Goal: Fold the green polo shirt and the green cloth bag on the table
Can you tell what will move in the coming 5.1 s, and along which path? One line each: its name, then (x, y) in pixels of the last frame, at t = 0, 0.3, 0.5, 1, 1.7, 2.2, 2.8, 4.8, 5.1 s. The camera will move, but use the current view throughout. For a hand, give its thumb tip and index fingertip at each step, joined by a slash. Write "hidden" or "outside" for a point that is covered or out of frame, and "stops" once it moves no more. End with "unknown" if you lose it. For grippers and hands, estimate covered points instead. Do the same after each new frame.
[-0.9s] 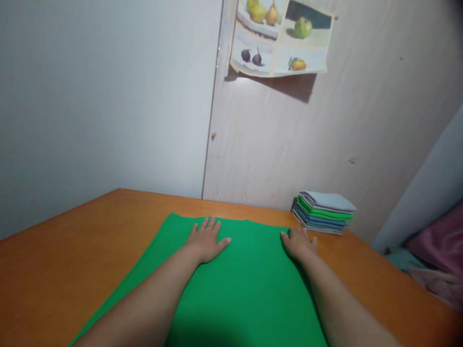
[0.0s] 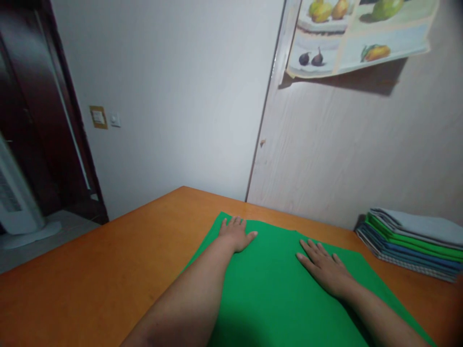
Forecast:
green polo shirt: (279, 284) (279, 284) (279, 284) (279, 284) (279, 284) (279, 284) (279, 284) (337, 304) outside
left hand: (257, 232)/(245, 221) (248, 226)/(234, 217) (242, 222)/(228, 215) (237, 218)/(227, 217) (259, 276)/(242, 250) (222, 271)/(211, 247) (240, 302)/(231, 264) (455, 228)/(449, 234) (401, 164)/(411, 161)

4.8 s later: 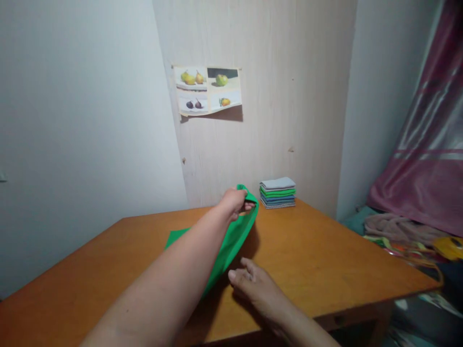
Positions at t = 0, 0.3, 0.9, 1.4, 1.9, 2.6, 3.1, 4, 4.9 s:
green polo shirt: (230, 241) (221, 255) (240, 241) (221, 193) (217, 250) (223, 259) (223, 268) stops
left hand: (248, 185)/(248, 188) (221, 166)/(224, 164) (156, 175)/(153, 174) (152, 161)/(149, 162) (146, 261)/(154, 261) (135, 287)/(135, 285) unknown
right hand: (233, 272)/(233, 259) (217, 307)/(214, 281) (283, 232)/(276, 231) (265, 172)/(263, 169) (275, 252)/(266, 244) (298, 270)/(287, 259) (317, 266)/(311, 263) (273, 270)/(278, 256) (231, 257)/(237, 245)

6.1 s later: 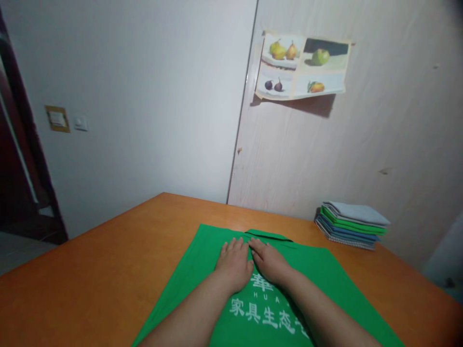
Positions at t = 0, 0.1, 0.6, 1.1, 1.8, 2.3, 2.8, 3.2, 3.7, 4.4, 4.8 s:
right hand: (253, 254)/(246, 244) (253, 249)/(247, 244) (260, 236)/(258, 232) (263, 236)/(261, 235) (249, 243)/(244, 239) (254, 237)/(250, 234) (288, 257)/(294, 245) (312, 257)/(318, 251) (295, 263)/(300, 251) stops

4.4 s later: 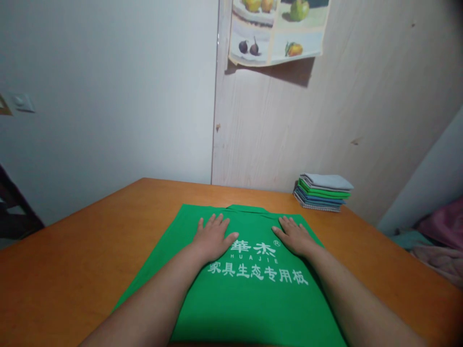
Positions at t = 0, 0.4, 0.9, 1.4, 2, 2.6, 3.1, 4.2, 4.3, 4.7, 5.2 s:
right hand: (273, 229)/(280, 219) (273, 229)/(279, 220) (247, 247)/(250, 229) (249, 247)/(250, 230) (254, 242)/(254, 227) (292, 222)/(299, 219) (263, 232)/(269, 221) (270, 227)/(275, 221) (254, 237)/(259, 228) (263, 255)/(268, 238) (304, 262)/(308, 247)

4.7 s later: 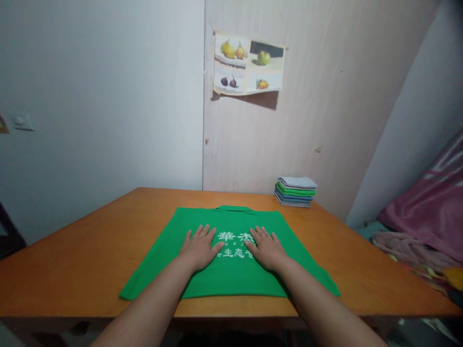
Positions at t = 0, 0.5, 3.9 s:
left hand: (224, 243)/(216, 231) (190, 249)/(183, 235) (147, 242)/(146, 250)
right hand: (246, 242)/(251, 230) (278, 246)/(283, 236) (316, 234)/(316, 239)

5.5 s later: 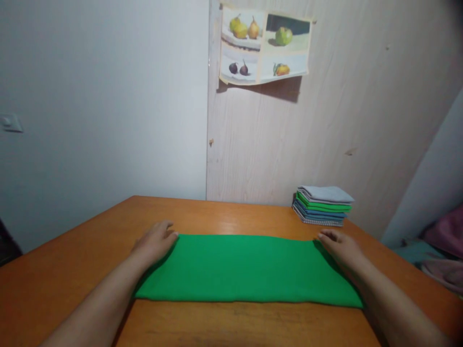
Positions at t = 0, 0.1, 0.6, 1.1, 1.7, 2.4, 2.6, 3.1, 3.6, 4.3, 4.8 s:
left hand: (179, 232)/(176, 228) (183, 231)/(181, 225) (224, 265)/(220, 243) (219, 261)/(212, 240) (203, 248)/(193, 235) (218, 256)/(210, 239) (218, 262)/(209, 242) (232, 267)/(228, 247) (247, 273)/(245, 252) (246, 272)/(242, 252) unknown

